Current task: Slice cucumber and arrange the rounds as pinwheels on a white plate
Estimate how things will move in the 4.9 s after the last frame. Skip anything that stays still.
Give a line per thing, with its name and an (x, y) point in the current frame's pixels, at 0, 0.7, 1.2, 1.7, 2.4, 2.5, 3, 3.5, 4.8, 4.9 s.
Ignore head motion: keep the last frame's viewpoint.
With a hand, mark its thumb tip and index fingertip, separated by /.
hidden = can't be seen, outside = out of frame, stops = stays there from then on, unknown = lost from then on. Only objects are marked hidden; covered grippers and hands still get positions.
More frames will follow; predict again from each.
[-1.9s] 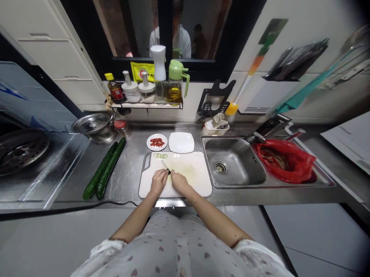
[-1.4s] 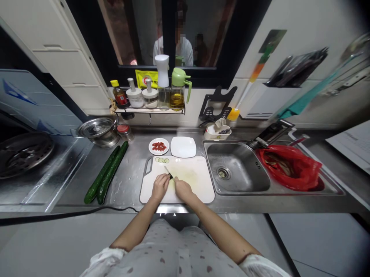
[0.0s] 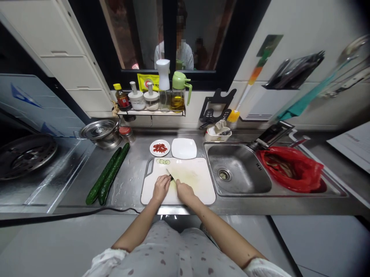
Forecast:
kitchen knife with black handle: (172, 177) (171, 175) (176, 179) (181, 180) (188, 184) (189, 184) (191, 184) (191, 184) (188, 175) (187, 174)
thin cucumber slice: hidden hidden hidden (178, 178) (179, 174) (175, 170) (170, 162) stops
left hand: (169, 180)/(172, 177) (169, 180)/(172, 178) (169, 179)/(171, 177) (163, 171)/(164, 168) (178, 173)/(177, 173) (173, 168)/(173, 168) (168, 163)/(169, 161) (167, 163)/(169, 161) (166, 179)/(168, 178) (166, 179)/(169, 178)
right hand: (182, 189)/(177, 184) (177, 183)/(173, 179) (185, 187)/(181, 184) (192, 184)/(186, 179) (198, 188)/(192, 181) (200, 189)/(194, 182) (202, 191)/(196, 183) (202, 191)/(196, 183) (195, 185)/(193, 180) (192, 183)/(191, 183)

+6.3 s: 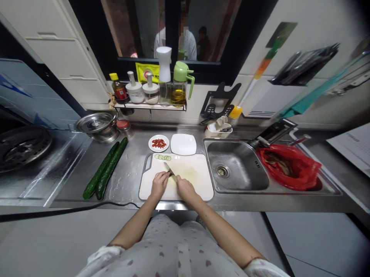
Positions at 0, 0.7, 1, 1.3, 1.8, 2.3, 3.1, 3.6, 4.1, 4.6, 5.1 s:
right hand: (181, 185)/(177, 180) (183, 189)/(178, 184) (181, 186)/(176, 181) (178, 181)/(173, 176) (178, 184)/(174, 179) (176, 180)/(172, 176) (179, 186)/(175, 180) (177, 185)/(173, 178) (175, 180)/(171, 175) (179, 186)/(174, 179) (175, 178)/(171, 175)

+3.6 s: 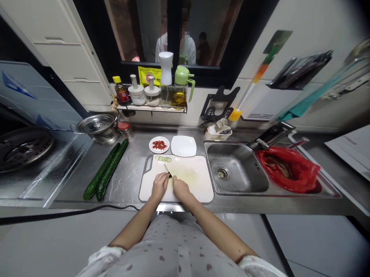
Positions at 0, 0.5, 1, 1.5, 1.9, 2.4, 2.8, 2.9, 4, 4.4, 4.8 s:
kitchen knife with black handle: (169, 173) (168, 171) (170, 174) (168, 170) (171, 173) (179, 178) (180, 177) (180, 178) (184, 183) stops
thin cucumber slice: hidden hidden hidden hidden hidden hidden (181, 176) (181, 176) (171, 164) (171, 160) (172, 159)
left hand: (167, 178)/(171, 174) (167, 178)/(171, 175) (168, 178)/(171, 175) (168, 178)/(171, 175) (168, 178)/(171, 175) (168, 178)/(170, 175) (161, 175)/(162, 170) (160, 172)/(161, 168) (170, 164)/(170, 163) (169, 160)/(171, 159) (169, 160)/(171, 158)
right hand: (178, 186)/(174, 180) (175, 181)/(172, 176) (179, 187)/(175, 180) (175, 179)/(172, 176) (179, 185)/(175, 179) (188, 188)/(184, 184) (193, 183)/(186, 179) (192, 183)/(185, 178) (195, 186)/(188, 179) stops

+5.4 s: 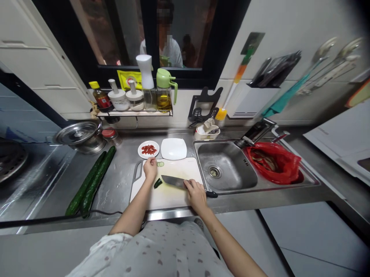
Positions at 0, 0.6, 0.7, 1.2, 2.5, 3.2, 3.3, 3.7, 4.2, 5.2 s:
kitchen knife with black handle: (177, 183) (176, 175) (178, 173) (168, 180) (160, 182) (159, 180) stops
left hand: (155, 161)/(155, 159) (156, 179)/(156, 176) (160, 185)/(160, 181) (157, 185)/(160, 182) stops
right hand: (188, 187)/(184, 181) (187, 184)/(182, 179) (185, 183)/(181, 179) (175, 189)/(174, 189) (172, 193)/(167, 192) (171, 192)/(166, 190) (170, 191)/(165, 190) (169, 190)/(165, 188) (168, 188)/(163, 186) (166, 186)/(163, 184)

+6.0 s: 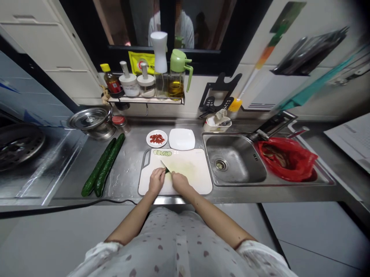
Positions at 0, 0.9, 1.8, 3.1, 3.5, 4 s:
kitchen knife with black handle: (168, 169) (169, 171) (174, 174) (179, 176) (178, 177) (178, 173)
left hand: (164, 172)/(167, 170) (163, 172)/(166, 170) (164, 172)/(167, 169) (172, 173)/(172, 169) (159, 156)/(157, 157) (145, 153)/(142, 150)
right hand: (176, 179)/(173, 177) (178, 180)/(174, 177) (182, 184)/(179, 182) (188, 177)/(181, 170) (189, 178)/(183, 172) (190, 177)/(186, 171)

